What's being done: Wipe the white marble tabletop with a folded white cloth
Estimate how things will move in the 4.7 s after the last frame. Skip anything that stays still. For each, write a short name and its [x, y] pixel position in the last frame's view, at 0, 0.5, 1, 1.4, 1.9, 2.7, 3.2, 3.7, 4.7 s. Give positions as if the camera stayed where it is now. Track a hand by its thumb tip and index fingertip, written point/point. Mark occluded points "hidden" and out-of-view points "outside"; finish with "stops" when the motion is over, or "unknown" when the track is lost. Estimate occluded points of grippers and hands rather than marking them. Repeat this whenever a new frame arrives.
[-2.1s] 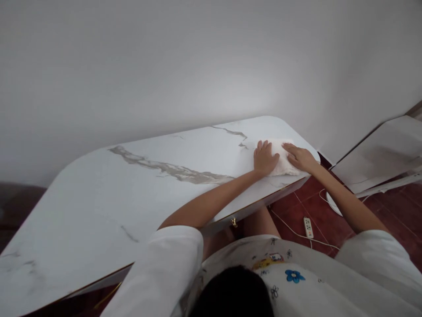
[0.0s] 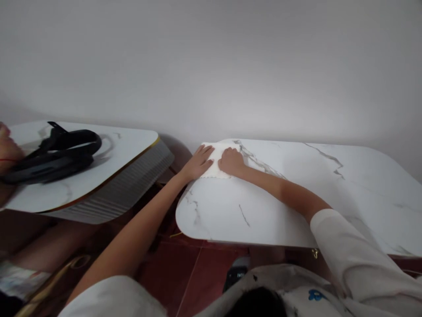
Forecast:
folded white cloth: [217, 159] [220, 214] [236, 164] [247, 148] [252, 182] [277, 173] [288, 156] [295, 191] [315, 161]
left hand: [213, 159]/[216, 150] [215, 216]/[218, 192] [232, 164]/[232, 153] [243, 146]/[244, 140] [249, 181]/[250, 168] [275, 172]/[273, 161] [285, 154]/[285, 146] [292, 190]/[290, 175] [312, 160]/[310, 151]
right hand: [219, 159]/[222, 158] [225, 214]/[224, 200] [242, 161]/[240, 154] [253, 146]/[251, 142] [258, 183]/[260, 169] [285, 170]/[282, 163] [296, 154]/[292, 150] [302, 192]/[301, 178] [324, 158]/[315, 150]

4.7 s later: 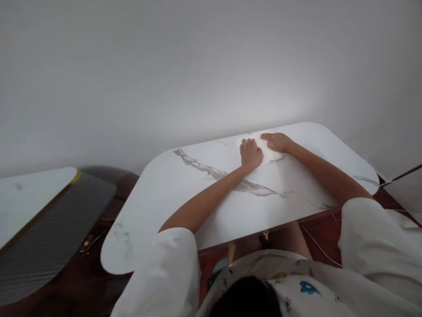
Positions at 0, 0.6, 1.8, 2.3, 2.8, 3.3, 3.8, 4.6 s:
folded white cloth: [263, 148] [291, 171] [292, 132] [327, 142] [330, 187] [188, 232] [150, 185] [179, 173]
left hand: [258, 149]/[257, 140] [285, 170]/[284, 157] [291, 131]/[284, 125] [325, 140]/[317, 132] [330, 189]/[321, 170] [178, 221]/[187, 204] [140, 181]/[149, 176] [172, 169]/[177, 159]
right hand: [269, 143]/[261, 138] [299, 166]/[291, 156] [298, 130]/[290, 124] [333, 141]/[324, 133] [340, 184]/[327, 170] [190, 230]/[192, 208] [147, 185]/[153, 176] [176, 175]/[184, 160]

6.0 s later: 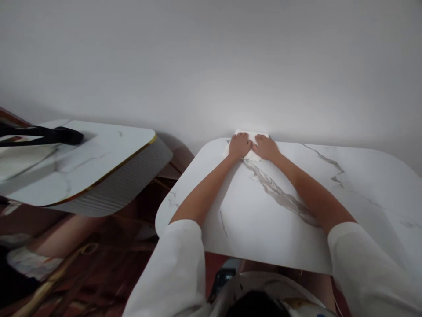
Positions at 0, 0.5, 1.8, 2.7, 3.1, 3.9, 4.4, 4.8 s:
folded white cloth: [253, 145] [262, 179] [280, 147] [309, 232] [349, 215] [318, 151] [331, 203] [385, 247]
left hand: [249, 140]/[250, 140] [258, 174]/[258, 162] [277, 143]/[279, 142] [304, 228]/[305, 202] [345, 210]/[338, 188] [318, 147]/[316, 145] [330, 200]/[327, 182] [387, 243]/[374, 213]
right hand: [255, 144]/[255, 140] [263, 181]/[265, 168] [286, 143]/[283, 137] [319, 229]/[311, 204] [355, 209]/[343, 189] [325, 149]/[321, 141] [343, 202]/[333, 183] [398, 243]/[380, 215]

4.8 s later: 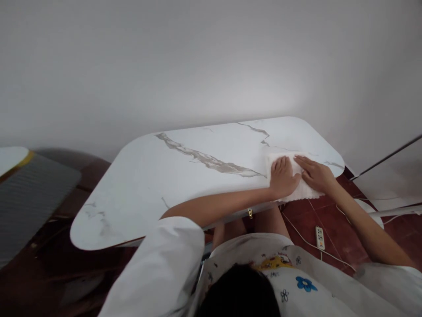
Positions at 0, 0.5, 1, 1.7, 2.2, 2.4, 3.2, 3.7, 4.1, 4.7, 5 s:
folded white cloth: [297, 176] [274, 139] [273, 127] [318, 168] [311, 138] [298, 130] [167, 140] [120, 189] [156, 213] [156, 153] [169, 139]
left hand: [296, 172]/[289, 157] [271, 134]/[271, 133] [274, 124]/[271, 121] [319, 166]/[312, 153] [313, 136]/[306, 130] [300, 127]/[296, 123] [165, 139]/[170, 133] [115, 191]/[125, 171] [152, 217]/[155, 192] [151, 151]/[152, 142] [166, 138]/[167, 130]
right hand: [302, 170]/[292, 158] [277, 135]/[272, 128] [281, 125]/[276, 120] [324, 164]/[314, 153] [315, 136]/[307, 130] [303, 127]/[297, 122] [170, 134]/[172, 133] [119, 188]/[128, 170] [155, 213]/[160, 189] [156, 148]/[158, 140] [170, 135]/[173, 131]

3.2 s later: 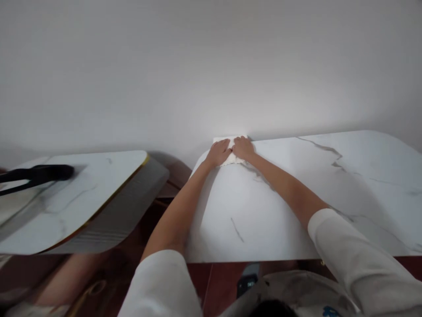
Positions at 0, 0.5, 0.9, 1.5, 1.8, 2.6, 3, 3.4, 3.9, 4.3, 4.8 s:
folded white cloth: [231, 150] [199, 194] [227, 227] [223, 161] [233, 149] [257, 218] [273, 177] [264, 146] [287, 161] [298, 216] [314, 175]
left hand: [230, 149]/[234, 143] [197, 196]/[203, 178] [225, 231]/[226, 205] [220, 160]/[220, 151] [231, 148]/[232, 140] [258, 218]/[252, 196] [274, 177]/[269, 164] [265, 145]/[264, 138] [287, 159]/[284, 148] [303, 217]/[292, 193] [319, 174]/[310, 162]
right hand: [235, 145]/[235, 143] [199, 193]/[205, 177] [228, 229]/[231, 202] [224, 158]/[225, 149] [235, 146]/[237, 141] [260, 216]/[254, 194] [277, 174]/[270, 164] [269, 143]/[266, 140] [291, 158]/[288, 151] [304, 213]/[296, 193] [319, 171]/[310, 160]

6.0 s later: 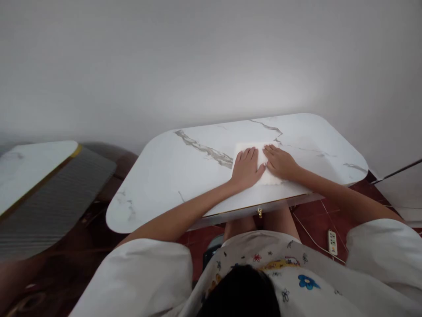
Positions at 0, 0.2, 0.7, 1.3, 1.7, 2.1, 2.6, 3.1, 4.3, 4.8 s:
folded white cloth: [262, 164] [269, 178] [283, 150] [272, 126] [290, 148] [302, 175] [305, 149] [286, 124] [341, 154] [300, 122]
left hand: [263, 163]/[260, 150] [271, 179]/[266, 162] [282, 147]/[278, 139] [274, 124]/[271, 120] [289, 146]/[285, 135] [302, 176]/[298, 160] [307, 146]/[303, 140] [286, 122]/[286, 118] [341, 150]/[341, 145] [298, 121]/[300, 118]
right hand: [266, 161]/[262, 150] [277, 175]/[269, 162] [288, 145]/[280, 137] [279, 123]/[274, 118] [295, 144]/[289, 136] [312, 171]/[301, 159] [307, 141]/[301, 137] [291, 119]/[287, 115] [348, 150]/[341, 141] [305, 119]/[302, 116]

